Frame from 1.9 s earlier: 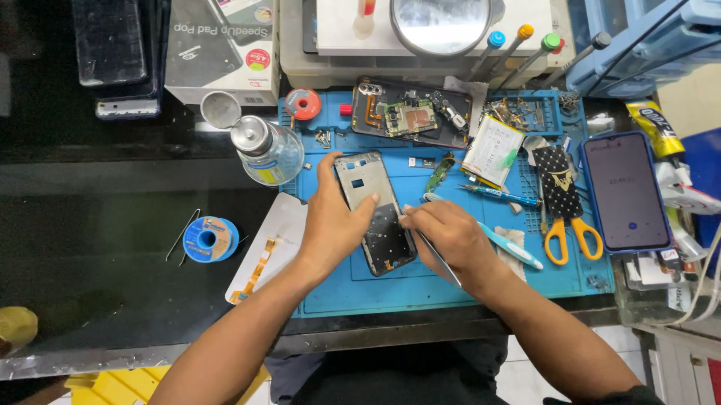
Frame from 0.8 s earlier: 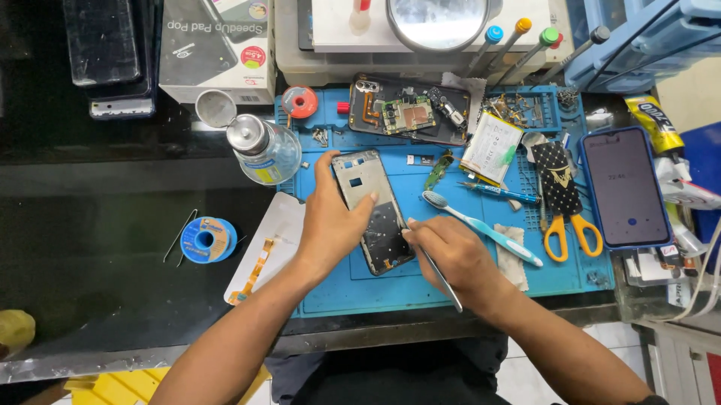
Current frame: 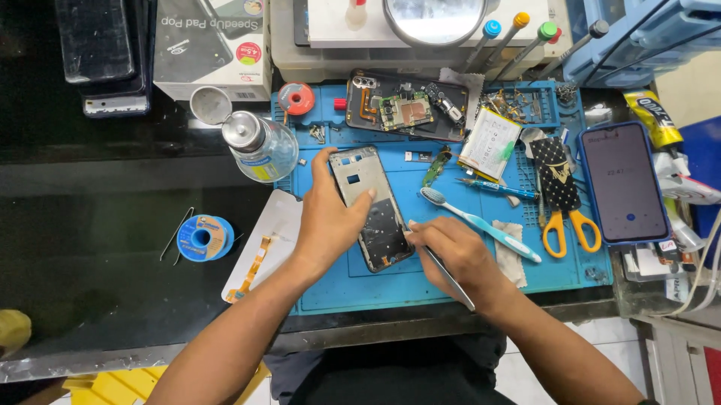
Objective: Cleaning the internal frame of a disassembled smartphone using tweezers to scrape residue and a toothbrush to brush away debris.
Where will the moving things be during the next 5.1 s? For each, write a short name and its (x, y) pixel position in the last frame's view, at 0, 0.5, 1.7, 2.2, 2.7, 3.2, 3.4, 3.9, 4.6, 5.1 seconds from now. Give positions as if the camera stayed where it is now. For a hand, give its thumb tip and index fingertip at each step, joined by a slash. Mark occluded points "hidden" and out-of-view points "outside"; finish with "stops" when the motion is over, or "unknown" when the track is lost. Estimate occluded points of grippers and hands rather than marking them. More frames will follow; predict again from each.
metal tweezers: (444, 272) (449, 281) (448, 280) (447, 277) (455, 287) (453, 287) (447, 274) (423, 212) (444, 232) (440, 229)
right hand: (413, 236)/(410, 242) (417, 248)/(414, 252) (415, 243)/(413, 249) (414, 238)/(410, 244) (421, 253)/(417, 258) (420, 255)/(416, 258) (414, 239)/(410, 244) (399, 191)/(394, 198) (413, 207)/(403, 205) (407, 203)/(405, 207)

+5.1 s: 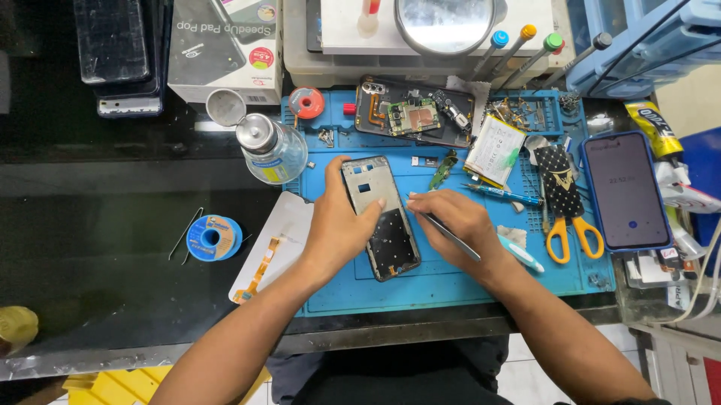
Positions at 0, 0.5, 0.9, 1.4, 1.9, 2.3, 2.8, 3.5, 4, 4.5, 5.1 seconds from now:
metal tweezers: (446, 233) (444, 233) (442, 234) (438, 236) (434, 228) (434, 222) (428, 204) (459, 298) (453, 290) (450, 291) (451, 306)
right hand: (413, 207)/(412, 210) (413, 207)/(411, 210) (411, 205)/(407, 209) (408, 207)/(408, 213) (404, 196)/(405, 203) (405, 192)/(405, 201) (398, 179)/(401, 188) (428, 263)/(424, 267) (423, 251)/(420, 255) (420, 256)/(417, 244) (426, 267)/(421, 260)

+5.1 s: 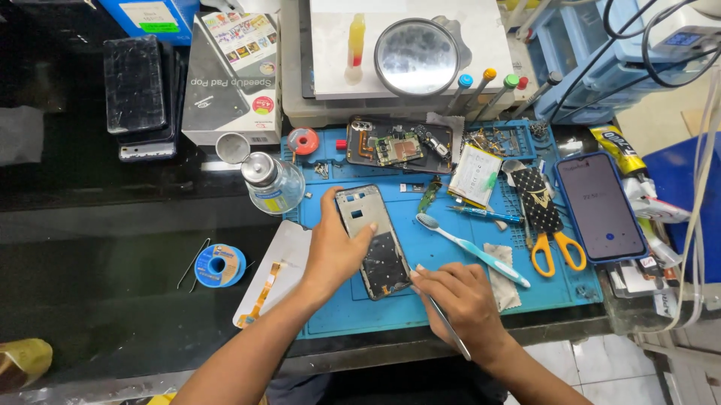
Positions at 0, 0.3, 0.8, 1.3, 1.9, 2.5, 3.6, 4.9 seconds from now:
metal tweezers: (444, 322) (440, 314) (438, 311) (436, 298) (436, 295) (445, 310) (449, 320) (446, 320)
right hand: (418, 286)/(413, 279) (414, 280)/(411, 274) (412, 274)/(410, 277) (409, 262)/(406, 263) (408, 260)/(406, 261) (416, 275)/(412, 275) (421, 286)/(415, 284) (419, 283)/(414, 283)

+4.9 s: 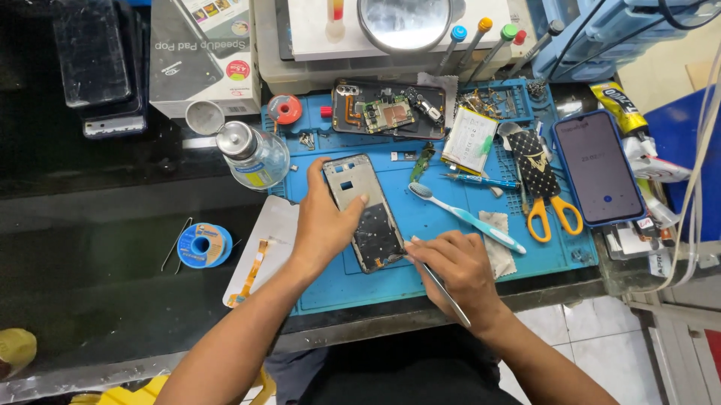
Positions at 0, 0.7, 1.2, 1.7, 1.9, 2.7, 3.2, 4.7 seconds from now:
metal tweezers: (440, 289) (436, 288) (432, 280) (433, 275) (426, 256) (425, 255) (423, 242) (444, 302)
right hand: (412, 253)/(407, 254) (410, 252)/(404, 252) (403, 242)/(400, 242) (402, 239)/(397, 238) (395, 220)/(393, 220) (395, 218)/(392, 221) (392, 211)/(391, 213) (415, 261)/(409, 258)

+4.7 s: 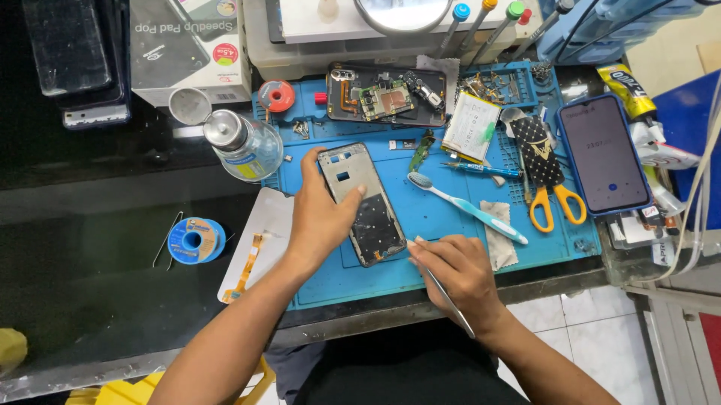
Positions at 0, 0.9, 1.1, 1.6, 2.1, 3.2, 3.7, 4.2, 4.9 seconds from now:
metal tweezers: (445, 296) (441, 291) (447, 300) (445, 300) (447, 285) (457, 280) (450, 279) stops

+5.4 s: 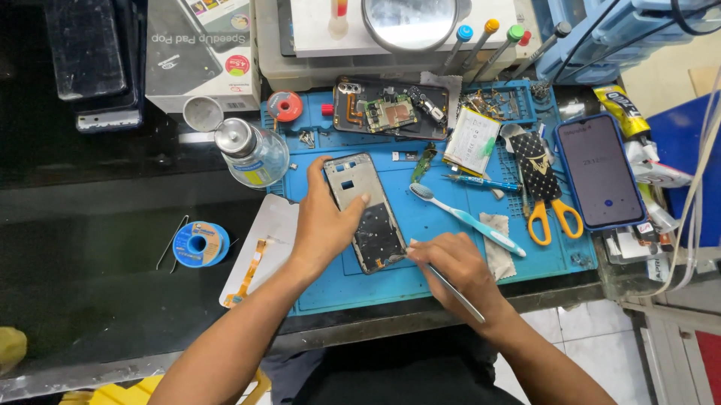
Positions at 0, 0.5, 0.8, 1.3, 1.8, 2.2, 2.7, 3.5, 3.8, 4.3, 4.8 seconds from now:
smartphone internal frame: (365, 213) (366, 213) (366, 214) (366, 214) (335, 188) (332, 185) (347, 193) (340, 189) (334, 186) (331, 182) (326, 181)
metal tweezers: (448, 288) (447, 284) (438, 264) (453, 232) (471, 254) (493, 262) (483, 320) (461, 393) (456, 379) (452, 276) (452, 229)
light blue and white toothbrush: (466, 219) (466, 219) (466, 219) (466, 219) (467, 216) (484, 219) (453, 284) (439, 353) (436, 335) (443, 246) (456, 205)
left hand: (364, 199)/(328, 158) (364, 198)/(327, 157) (364, 196)/(328, 155) (365, 196)/(329, 156) (321, 164)/(287, 123) (320, 161)/(282, 118) (343, 174)/(311, 130) (335, 171)/(299, 127) (328, 165)/(288, 121) (325, 159)/(281, 114) (323, 157)/(276, 106)
right hand: (414, 255)/(411, 259) (411, 250)/(407, 256) (403, 232)/(400, 236) (407, 204)/(403, 199) (470, 223)/(478, 213) (483, 231)/(486, 221) (485, 303)/(451, 274) (477, 366)/(434, 340) (479, 348)/(430, 320) (473, 271)/(443, 244) (479, 223)/(451, 198)

